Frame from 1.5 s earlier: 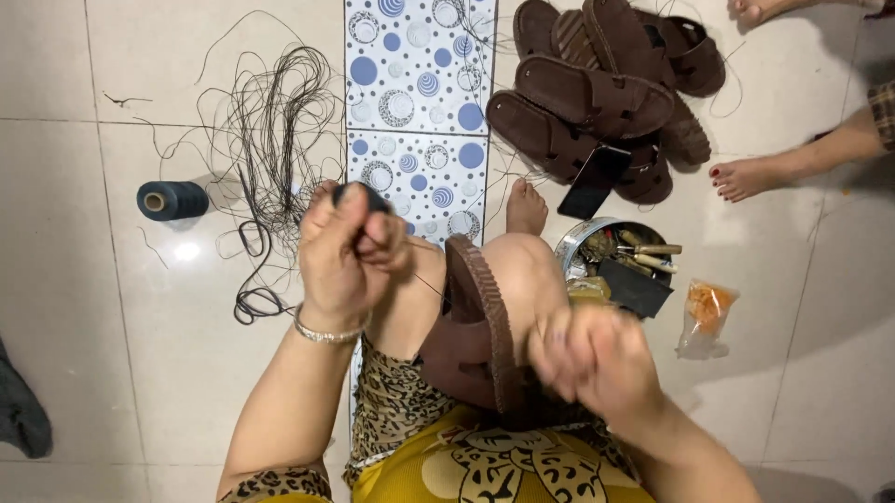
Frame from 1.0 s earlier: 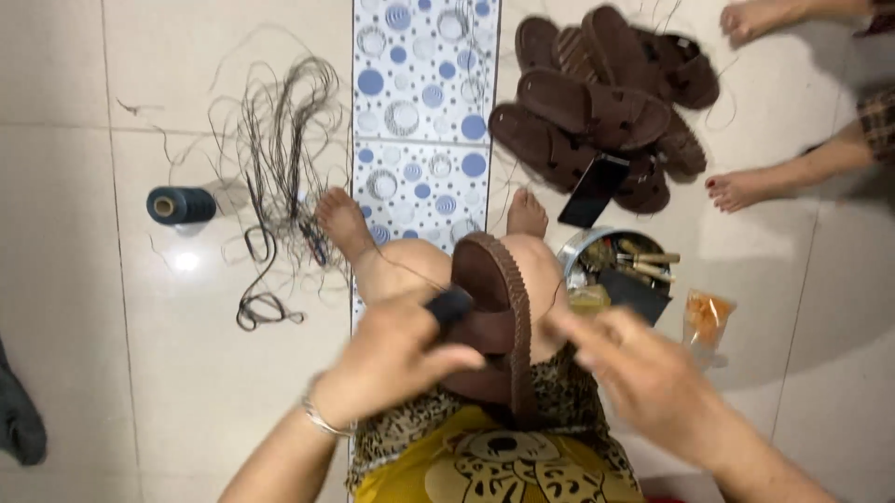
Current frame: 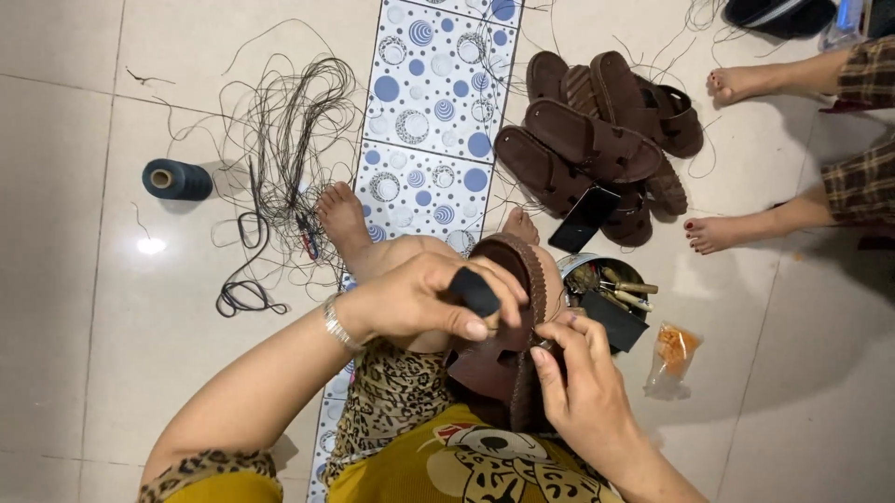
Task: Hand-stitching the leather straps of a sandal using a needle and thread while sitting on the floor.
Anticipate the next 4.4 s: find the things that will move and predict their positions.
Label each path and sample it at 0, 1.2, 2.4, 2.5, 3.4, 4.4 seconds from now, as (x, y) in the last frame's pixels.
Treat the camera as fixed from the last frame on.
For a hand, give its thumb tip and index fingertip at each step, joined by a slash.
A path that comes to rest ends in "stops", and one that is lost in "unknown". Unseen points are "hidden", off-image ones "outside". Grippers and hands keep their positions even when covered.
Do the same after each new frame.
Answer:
stitching awl: (555, 351) (579, 364) (587, 373) (602, 376) (570, 334) (563, 324)
dark stitching thread: (501, 330) (468, 282) (554, 350) (570, 361) (561, 306) (488, 295)
left hand: (481, 337)/(498, 328) (470, 277)/(470, 272) (426, 266)/(465, 278) (430, 216)/(459, 254) (502, 285)/(496, 254) (460, 307)/(440, 310)
right hand: (536, 355)/(543, 328) (543, 363)/(545, 328) (564, 373)/(550, 362) (572, 380)/(555, 379) (581, 352)/(551, 320) (561, 331)/(572, 323)

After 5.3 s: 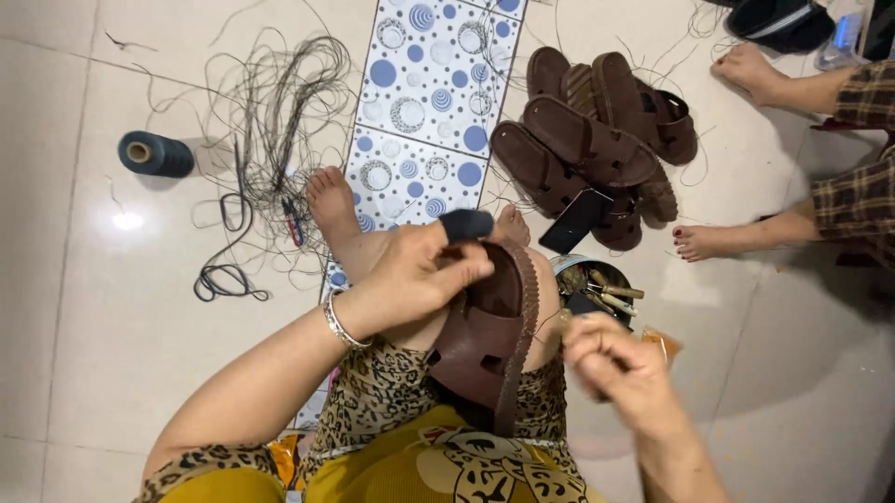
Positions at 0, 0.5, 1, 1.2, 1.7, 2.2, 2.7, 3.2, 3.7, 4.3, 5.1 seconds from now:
brown leather sandal: (487, 335) (483, 333) (486, 338) (487, 335) (483, 336) (483, 336) (483, 336) (491, 315) (479, 340) stops
stitching awl: (598, 374) (653, 402) (607, 398) (686, 374) (811, 337) (737, 332) (650, 326) (548, 320) (549, 341) stops
dark stitching thread: (543, 328) (546, 346) (545, 327) (543, 318) (546, 340) (469, 282) (481, 294) (491, 304) (499, 313) (477, 305) (482, 320)
left hand: (487, 268)/(499, 238) (449, 295)/(453, 294) (478, 294)/(458, 298) (456, 291)/(454, 291) (442, 327)/(465, 338) (425, 48)/(455, 62) (316, 179)/(299, 180) (465, 294)/(449, 305) (469, 300)/(458, 298) (451, 295)/(443, 296) (459, 326)/(445, 327)
right hand: (580, 361)/(570, 362) (628, 414)/(621, 425) (569, 402)/(571, 419) (589, 344)/(561, 321) (873, 299)/(865, 291) (643, 352)/(617, 400) (688, 290)/(700, 248) (575, 385)/(585, 351) (540, 350)/(548, 324) (536, 350)/(548, 323) (530, 352)/(542, 327)

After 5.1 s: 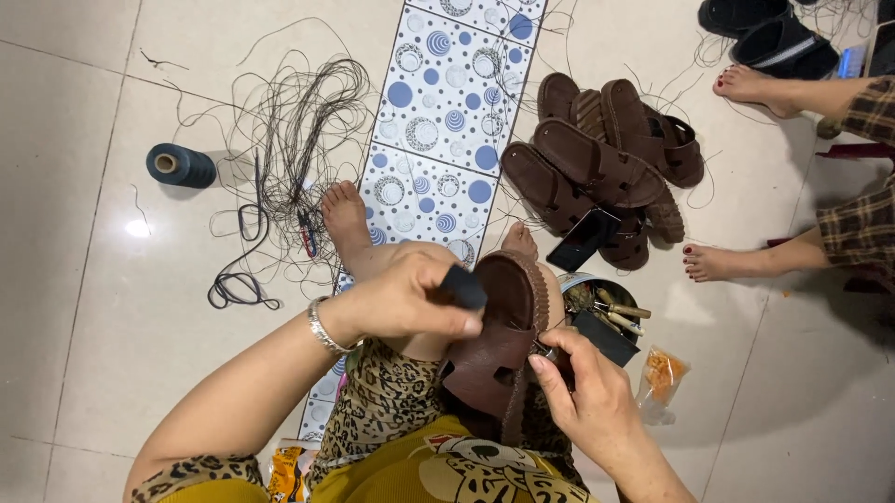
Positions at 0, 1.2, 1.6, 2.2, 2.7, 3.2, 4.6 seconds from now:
stitching awl: (554, 355) (596, 389) (693, 317) hidden hidden (562, 346) (556, 349)
dark stitching thread: (495, 326) (555, 333) (435, 266) (549, 346) (464, 274) (430, 305) (512, 312)
left hand: (472, 331)/(458, 330) (465, 264)/(487, 232) (355, 194)/(341, 206) (474, 336)/(506, 312) (447, 195)/(443, 217) (450, 255)/(448, 208) (495, 308)/(492, 307)
right hand: (539, 361)/(552, 337) (567, 378)/(578, 372) (678, 301)/(687, 303) (552, 378)/(543, 340) (611, 333)/(606, 379) (574, 374)/(549, 333) (549, 354)/(564, 321)

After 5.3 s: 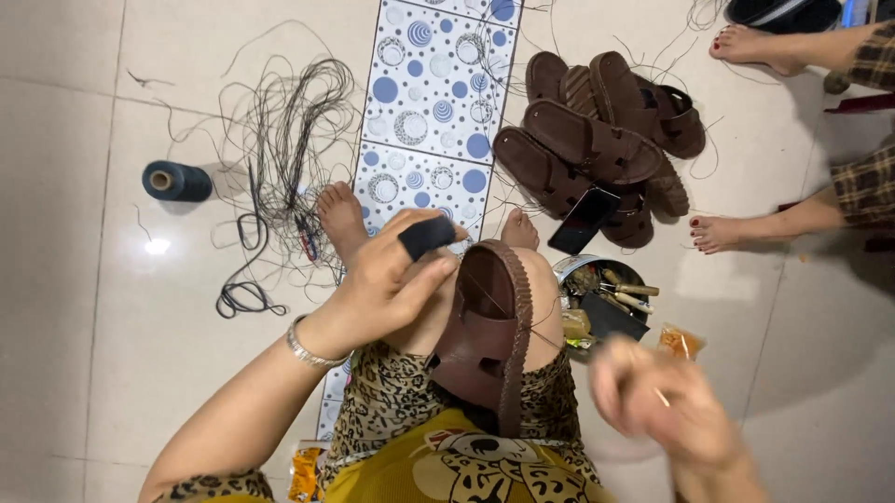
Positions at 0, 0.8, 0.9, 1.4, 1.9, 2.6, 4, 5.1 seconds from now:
stitching awl: (660, 397) (637, 363) (635, 359) (625, 344) (597, 337) (557, 327) (607, 344) (551, 324)
dark stitching thread: (543, 331) (457, 302) (452, 308) (550, 331) (416, 270) (428, 256) hidden (543, 308)
left hand: (450, 263)/(445, 268) (441, 310)/(412, 320) (443, 313)/(402, 322) (412, 185)/(430, 216) (273, 109)/(297, 147) (506, 344)/(464, 338) (487, 305)/(468, 305) (435, 306)/(413, 307)
right hand: (637, 411)/(644, 433) (559, 337)/(551, 311) (550, 308)/(548, 299) (594, 325)/(605, 283) (611, 282)/(608, 332) (582, 353)/(546, 318) (626, 373)/(596, 331) (565, 345)/(533, 309)

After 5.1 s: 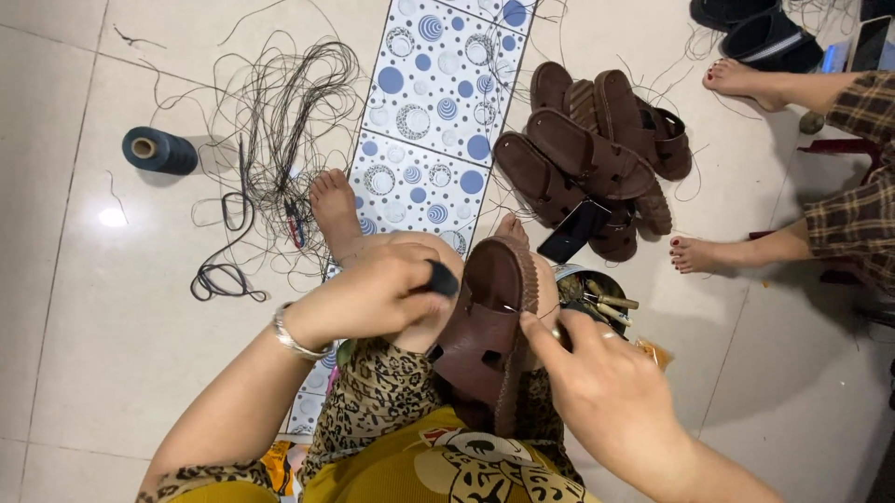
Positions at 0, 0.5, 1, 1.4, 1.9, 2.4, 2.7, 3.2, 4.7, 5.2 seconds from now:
stitching awl: (554, 330) (536, 336) (610, 362) (611, 348) (808, 348) (775, 352) (759, 354) hidden (552, 328) (557, 340)
dark stitching thread: (545, 314) (501, 316) (543, 337) (457, 282) (414, 276) (559, 328) (433, 289) (552, 322) (508, 303) (527, 317)
left hand: (439, 305)/(416, 305) (484, 318)/(474, 312) (462, 266)/(471, 251) (432, 256)/(442, 243) (254, 186)/(248, 178) (426, 311)/(403, 321) (410, 301)/(414, 313) (446, 163)/(461, 202) (506, 293)/(485, 280) (486, 354)/(493, 345)
right hand: (566, 351)/(538, 314) (538, 353)/(538, 326) (569, 367)/(589, 351) (606, 334)/(591, 317) (796, 323)/(796, 333) (664, 341)/(669, 316) (740, 351)/(755, 326) (643, 348)/(603, 408) (553, 340)/(560, 322) (557, 345)/(561, 326)

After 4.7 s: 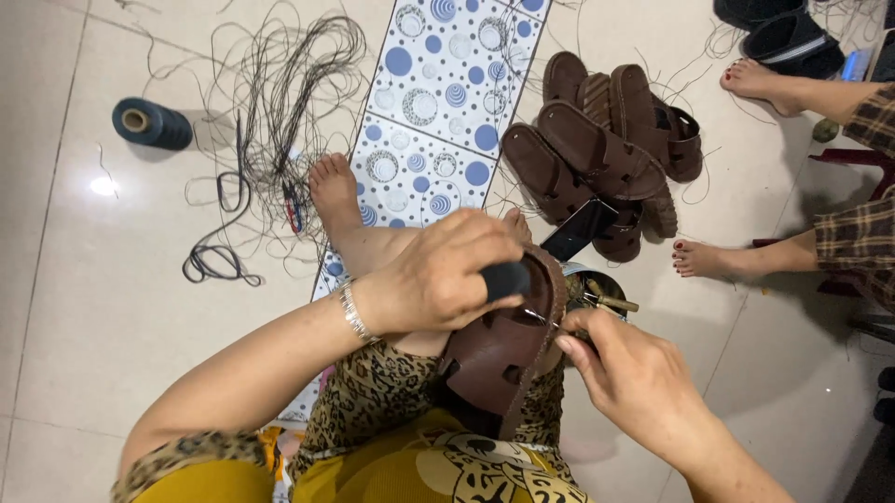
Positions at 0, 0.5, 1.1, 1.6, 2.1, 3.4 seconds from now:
stitching awl: (568, 330) (571, 341) (652, 359) (649, 363) hidden (615, 305)
dark stitching thread: (529, 305) (545, 319) (561, 334) (463, 260) (564, 324) (436, 258)
left hand: (526, 294)/(505, 279) (503, 359)/(512, 350) (490, 278)/(478, 274) (433, 246)/(448, 228) (477, 318)/(495, 299) (306, 112)/(305, 144)
right hand: (568, 342)/(576, 324) (570, 347)/(576, 327) (630, 367)/(610, 333) (606, 357)/(600, 353) (559, 403)/(554, 402) (621, 271)/(614, 311)

